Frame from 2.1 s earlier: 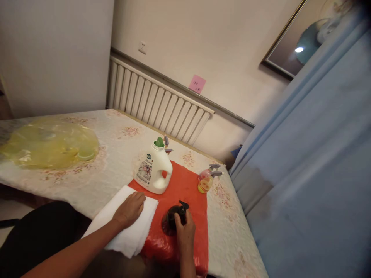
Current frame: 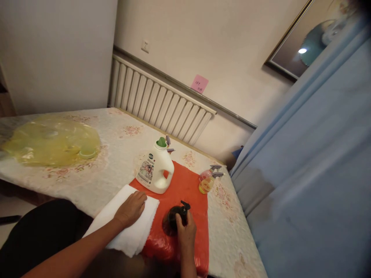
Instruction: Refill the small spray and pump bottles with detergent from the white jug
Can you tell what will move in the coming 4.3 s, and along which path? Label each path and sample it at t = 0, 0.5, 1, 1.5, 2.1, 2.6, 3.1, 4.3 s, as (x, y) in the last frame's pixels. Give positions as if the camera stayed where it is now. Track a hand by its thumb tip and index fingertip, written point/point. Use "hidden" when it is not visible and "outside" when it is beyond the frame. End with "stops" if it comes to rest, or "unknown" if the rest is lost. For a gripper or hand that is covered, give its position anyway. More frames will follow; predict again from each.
dark amber bottle: (172, 221) (172, 221) (172, 220) (180, 217) (152, 196) (149, 196) (148, 191) (149, 190)
black pump head with tube: (184, 208) (185, 209) (186, 210) (197, 210) (169, 186) (175, 182) (192, 185) (172, 212)
left hand: (144, 202)/(146, 203) (143, 202)/(146, 203) (145, 201)/(148, 202) (148, 196)/(150, 199) (141, 204)/(158, 186) (140, 207)/(158, 188) (139, 200)/(156, 184) (140, 201)/(155, 181)
right hand: (179, 214)/(181, 209) (179, 214)/(181, 209) (179, 215)/(182, 209) (188, 211)/(192, 208) (162, 189)/(164, 186) (169, 183)/(171, 182) (188, 184)/(191, 184) (172, 213)/(176, 207)

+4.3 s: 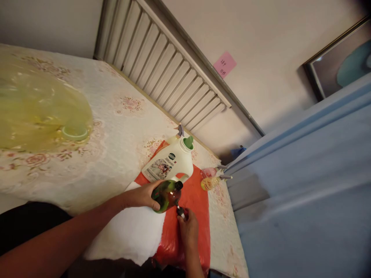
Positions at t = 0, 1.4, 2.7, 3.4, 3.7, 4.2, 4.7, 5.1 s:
right hand: (182, 215)/(184, 207) (178, 194)/(178, 187) (173, 196)/(174, 188) stops

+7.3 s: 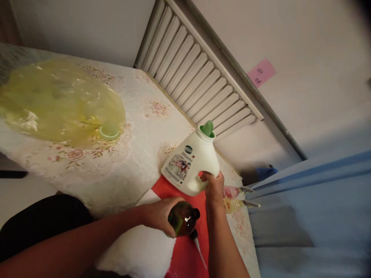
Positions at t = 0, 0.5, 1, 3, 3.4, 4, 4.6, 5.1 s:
dark amber bottle: (183, 219) (183, 207) (185, 194) hidden (183, 198) stops
white detergent jug: (190, 162) (235, 186) (241, 250) (238, 256) (239, 256) stops
left hand: (173, 239)/(189, 208) (177, 226)/(188, 198) (180, 208)/(186, 183) unknown
right hand: (204, 172)/(206, 173) (253, 197)/(258, 202) (259, 246)/(259, 251) (248, 242)/(245, 241) (249, 241)/(247, 241) (250, 240)/(248, 240) stops

